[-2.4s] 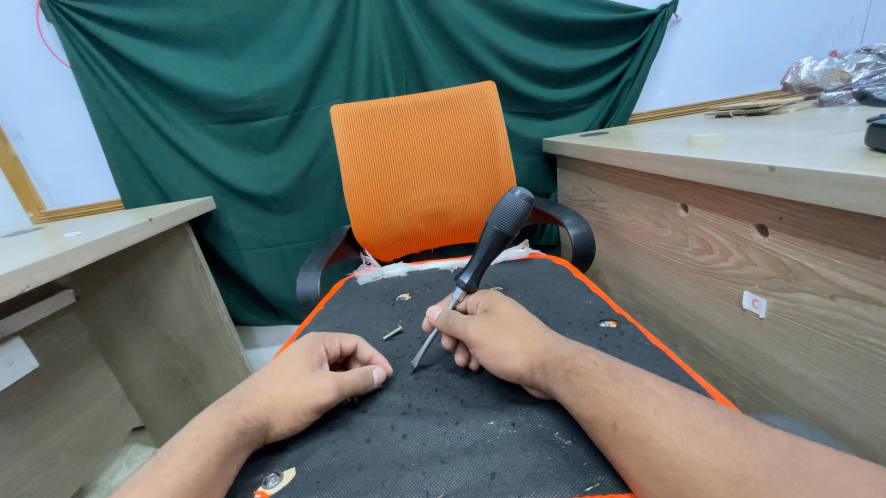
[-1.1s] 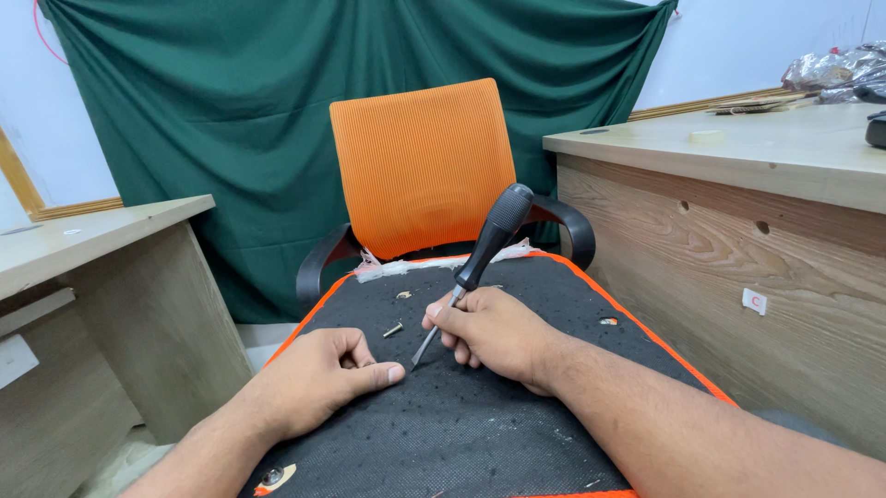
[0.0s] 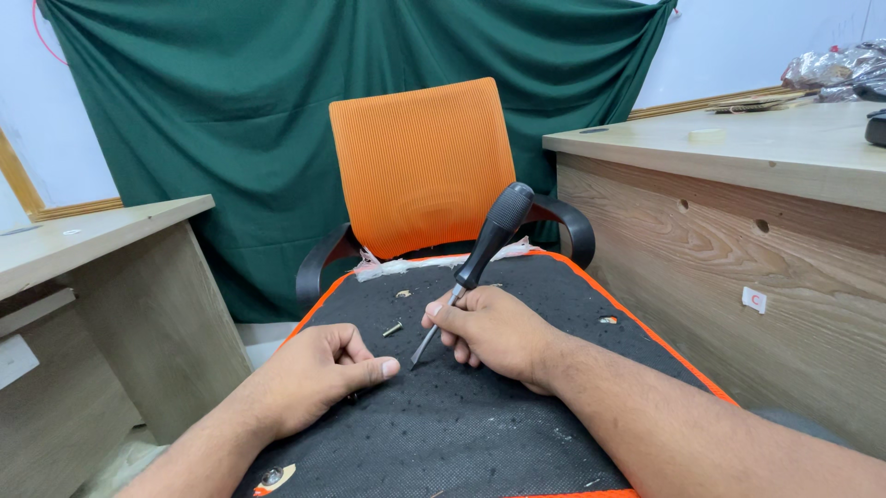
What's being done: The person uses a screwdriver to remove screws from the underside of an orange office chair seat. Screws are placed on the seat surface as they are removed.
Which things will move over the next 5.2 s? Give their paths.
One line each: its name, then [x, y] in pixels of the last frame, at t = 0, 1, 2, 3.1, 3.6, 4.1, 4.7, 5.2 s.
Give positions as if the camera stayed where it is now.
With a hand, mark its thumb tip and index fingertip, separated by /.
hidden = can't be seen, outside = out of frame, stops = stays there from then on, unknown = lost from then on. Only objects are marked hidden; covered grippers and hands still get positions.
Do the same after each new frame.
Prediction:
left hand: [398, 365]/[359, 380] [389, 363]/[375, 370] [397, 373]/[379, 378] [391, 361]/[383, 379] [378, 371]/[390, 373] [391, 363]/[380, 375] [390, 381]/[388, 387] [396, 374]/[369, 389]

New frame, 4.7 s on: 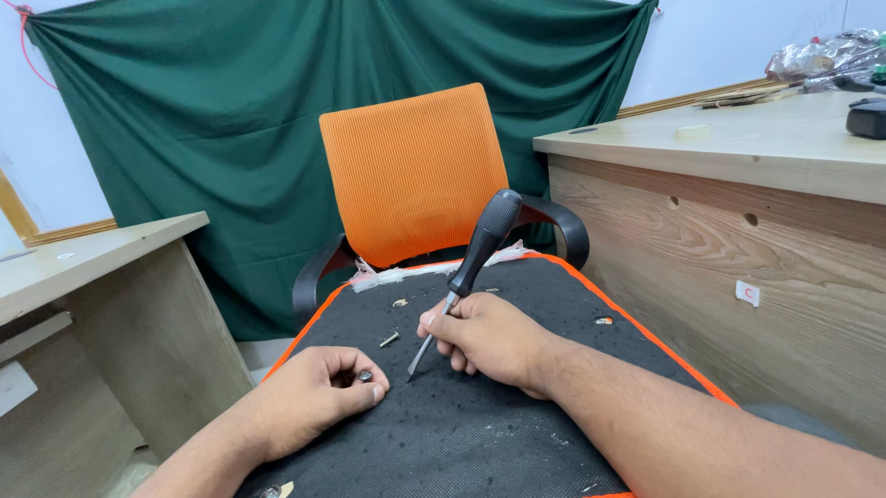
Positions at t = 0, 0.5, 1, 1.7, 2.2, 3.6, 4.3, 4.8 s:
black screw: hidden hidden [365, 402] [363, 401] [366, 401] [365, 401] [362, 385] [358, 368]
black screw: [364, 376] [363, 377] hidden hidden hidden hidden [346, 387] hidden
left hand: [386, 394]/[385, 399] [393, 386]/[366, 402] [392, 372]/[363, 389] [391, 376]/[355, 391] [391, 375]/[353, 393] [385, 369]/[366, 389] [400, 397]/[380, 401] [383, 367]/[375, 374]

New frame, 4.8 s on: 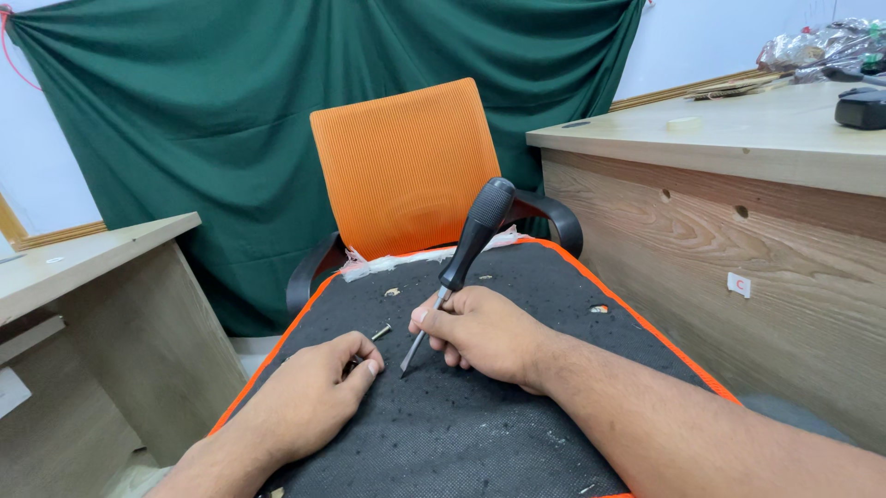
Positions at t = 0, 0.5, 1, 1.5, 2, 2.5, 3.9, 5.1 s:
black-handled screwdriver: [461, 261] [492, 232] [506, 252] [570, 217] [536, 233] [503, 241] [487, 239] [538, 217]
orange chair seat with black underside: [468, 373] [453, 365] [445, 369] [414, 372] [415, 372] [413, 377] stops
black screw: [354, 365] hidden hidden hidden hidden [311, 381] stops
left hand: [379, 364]/[372, 370] [426, 348]/[424, 348] [404, 369]/[403, 367] [367, 365]/[362, 371] [452, 345]/[450, 342] [516, 363]/[476, 340] [472, 359]/[466, 351] [479, 368]/[471, 337]
right hand: [422, 317]/[416, 336] [457, 283]/[454, 303] [460, 295]/[461, 320] [523, 249]/[513, 271] [497, 273]/[495, 303] [484, 281]/[485, 312] [484, 287]/[470, 273] [513, 268]/[510, 256]

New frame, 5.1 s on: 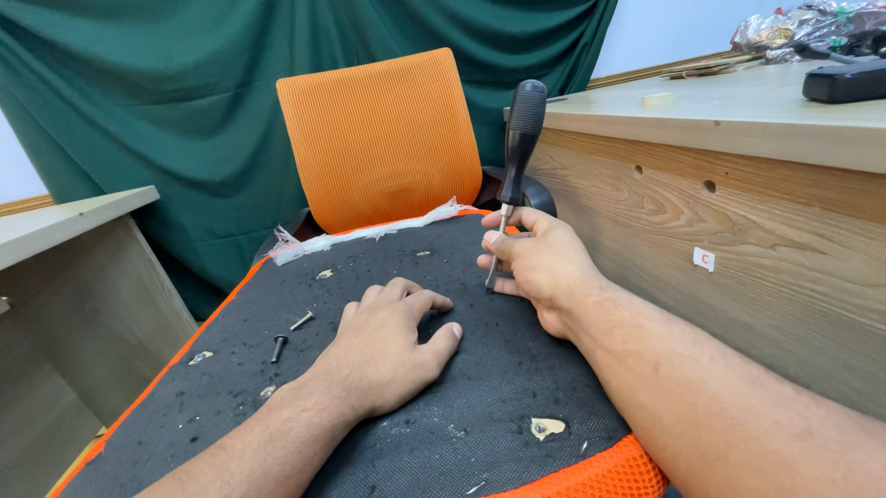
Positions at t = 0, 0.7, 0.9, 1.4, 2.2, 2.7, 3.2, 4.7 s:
black-handled screwdriver: [512, 187] [468, 210] [467, 210] [454, 197] [495, 162] [471, 183] [385, 204] [315, 259]
orange chair seat with black underside: [379, 346] [376, 349] [379, 348] [380, 340] [387, 326] [383, 323] [393, 335] [434, 310]
black screw: hidden [378, 347] hidden hidden hidden [384, 331] [375, 311] [375, 311]
left hand: [453, 335]/[445, 307] [423, 357]/[414, 338] [445, 371]/[438, 344] [507, 375]/[470, 325] [548, 344]/[495, 302] [403, 345]/[413, 327] [296, 366]/[293, 369] [282, 380]/[291, 384]
right hand: [487, 238]/[484, 226] [458, 268]/[450, 265] [456, 268]/[448, 264] [451, 255]/[443, 249] [475, 218]/[467, 212] [454, 244]/[447, 236] [377, 261]/[367, 259] [319, 286]/[312, 298]

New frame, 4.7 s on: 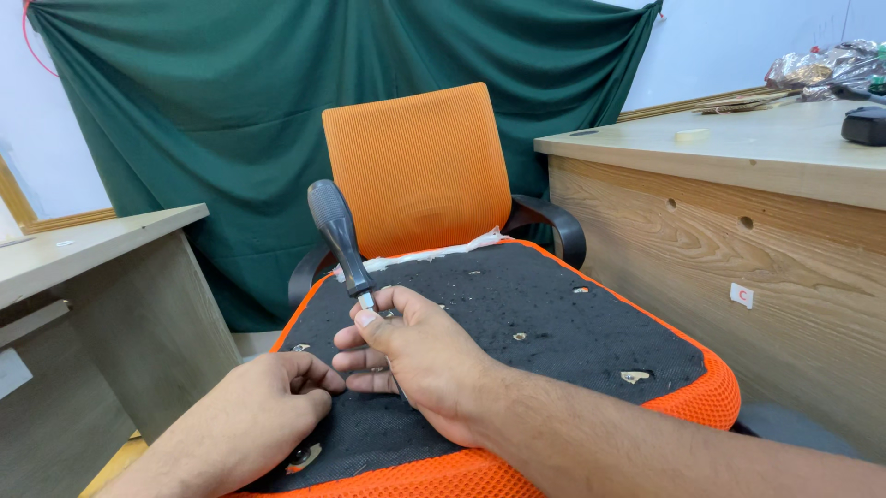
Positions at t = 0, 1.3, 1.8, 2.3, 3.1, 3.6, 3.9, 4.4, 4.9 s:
black-handled screwdriver: [359, 284] [304, 293] [290, 294] [296, 295] [305, 295] [304, 291] [299, 292] [306, 302] [337, 290]
orange chair seat with black underside: [471, 339] [452, 348] stops
left hand: [320, 400]/[327, 404] [306, 441]/[302, 450] [307, 445]/[292, 460] [310, 411]/[316, 423] [313, 410]/[316, 423] [315, 411]/[304, 428] [309, 420]/[293, 425] [305, 351]/[337, 361] [321, 314]/[362, 316]
right hand: [361, 311]/[353, 321] [292, 336]/[288, 333] [287, 345]/[277, 337] [290, 334]/[275, 336] [308, 285]/[285, 297] [299, 275]/[300, 275] [307, 280]/[288, 293] [320, 281]/[290, 293] [361, 265]/[329, 275]

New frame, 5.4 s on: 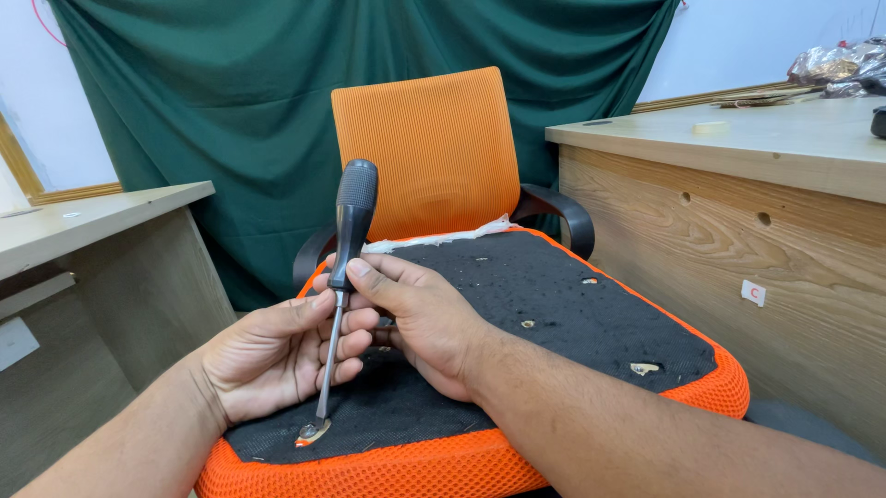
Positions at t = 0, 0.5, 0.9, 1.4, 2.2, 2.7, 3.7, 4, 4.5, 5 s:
black-handled screwdriver: [342, 281] [333, 284] [328, 281] [320, 279] [322, 279] [320, 285] [325, 271] [325, 275] [327, 277] [319, 277]
left hand: [322, 292]/[358, 296] [316, 301]/[349, 304] [313, 305]/[337, 301] [306, 308]/[321, 305] [299, 308]/[315, 313] [303, 316]/[335, 313] [310, 425]/[310, 428] [304, 429]/[296, 434] [306, 426]/[302, 431] [306, 426]/[291, 433]
right hand: [358, 261]/[328, 276] [350, 263]/[318, 279] [338, 265]/[313, 276] [325, 275]/[312, 269] [306, 279]/[323, 262] [323, 263]/[302, 264] [327, 260]/[315, 254] [326, 263]/[314, 256] [326, 264]/[315, 253] [318, 271]/[308, 269]

